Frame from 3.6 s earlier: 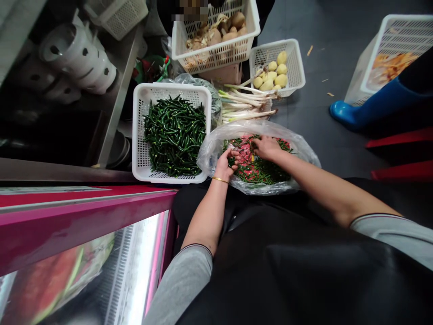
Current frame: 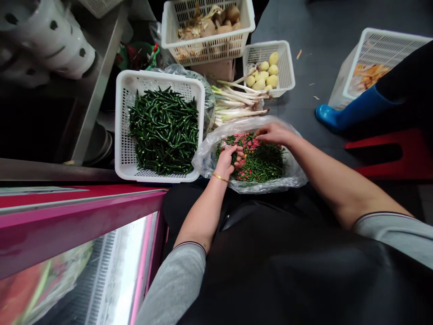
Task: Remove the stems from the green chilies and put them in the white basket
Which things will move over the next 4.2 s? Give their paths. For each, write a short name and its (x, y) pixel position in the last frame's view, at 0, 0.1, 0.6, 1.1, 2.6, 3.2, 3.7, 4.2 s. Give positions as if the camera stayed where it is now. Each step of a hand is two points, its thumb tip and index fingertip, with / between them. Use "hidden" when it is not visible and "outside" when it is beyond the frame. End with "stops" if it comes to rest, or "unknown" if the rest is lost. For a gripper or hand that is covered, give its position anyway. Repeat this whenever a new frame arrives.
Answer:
clear plastic bag of chili stems: (253, 157) (253, 157) (253, 157) (253, 157) (250, 156) (268, 145) (274, 164) (298, 148)
left hand: (237, 146)/(242, 149) (235, 143)/(244, 149) (236, 142)/(238, 151) (234, 143)/(241, 152) (245, 169)/(246, 170) (221, 183)/(219, 189) (231, 190)/(226, 195) (263, 171)/(260, 175)
right hand: (252, 142)/(251, 141) (249, 141)/(248, 142) (253, 150)/(257, 150) (250, 147)/(252, 145) (264, 163)/(258, 150) (319, 180)/(305, 181) (297, 177)/(290, 156) (311, 96)/(309, 97)

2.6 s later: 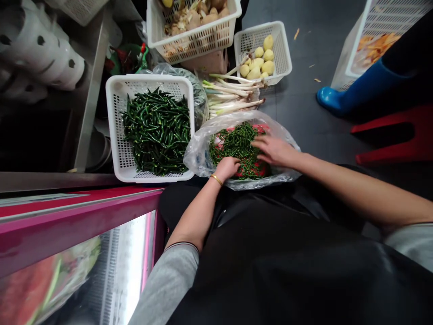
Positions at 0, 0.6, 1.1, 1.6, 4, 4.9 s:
clear plastic bag of chili stems: (242, 151) (254, 140) (262, 159) (284, 141) (254, 154) (252, 154)
left hand: (239, 164)/(239, 165) (214, 180)/(213, 185) (221, 186)/(216, 192) (250, 166)/(248, 170) (209, 137)/(210, 141) (214, 136)/(216, 138)
right hand: (257, 157)/(251, 144) (299, 173)/(288, 174) (286, 169)/(279, 149) (292, 84)/(293, 85) unknown

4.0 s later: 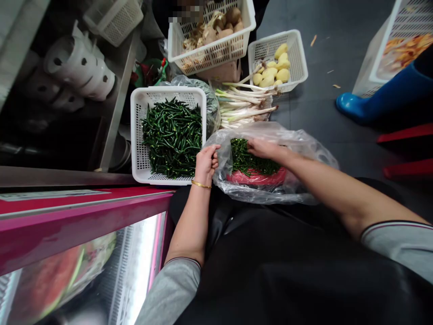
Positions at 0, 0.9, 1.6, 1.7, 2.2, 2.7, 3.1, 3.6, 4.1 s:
clear plastic bag of chili stems: (265, 162) (263, 161) (264, 160) (264, 160) (276, 154) (264, 157) (266, 163) (256, 158) (256, 158)
left hand: (220, 144)/(221, 148) (225, 143)/(227, 144) (204, 139)/(200, 130) (203, 140)/(199, 131) (229, 127)/(227, 137) (190, 129)/(190, 136) (203, 133)/(205, 131) (256, 181)/(255, 187) (248, 154)/(255, 166)

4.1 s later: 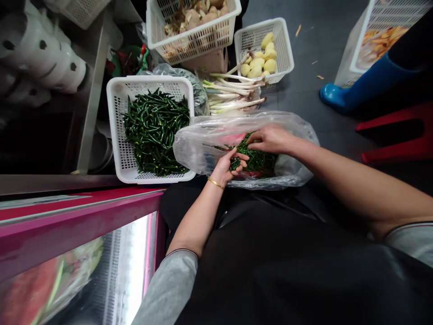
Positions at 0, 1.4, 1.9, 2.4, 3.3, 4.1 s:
left hand: (239, 147)/(246, 159) (231, 147)/(234, 155) (228, 151)/(229, 157) unknown
right hand: (250, 146)/(248, 145) (246, 149)/(247, 147) (259, 151)/(262, 152) (247, 146)/(245, 139) (214, 154)/(215, 155) (235, 149)/(236, 151)

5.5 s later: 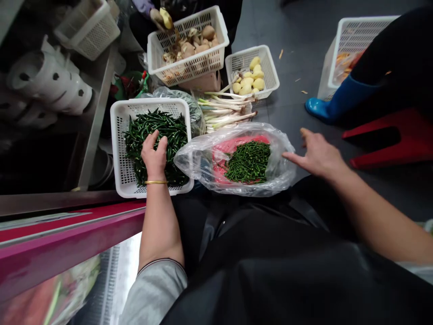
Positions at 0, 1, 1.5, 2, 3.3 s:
clear plastic bag of chili stems: (240, 160) (217, 279) outside outside hidden
white basket of green chilies: (152, 147) (152, 147) (152, 147) (152, 147) (199, 128)

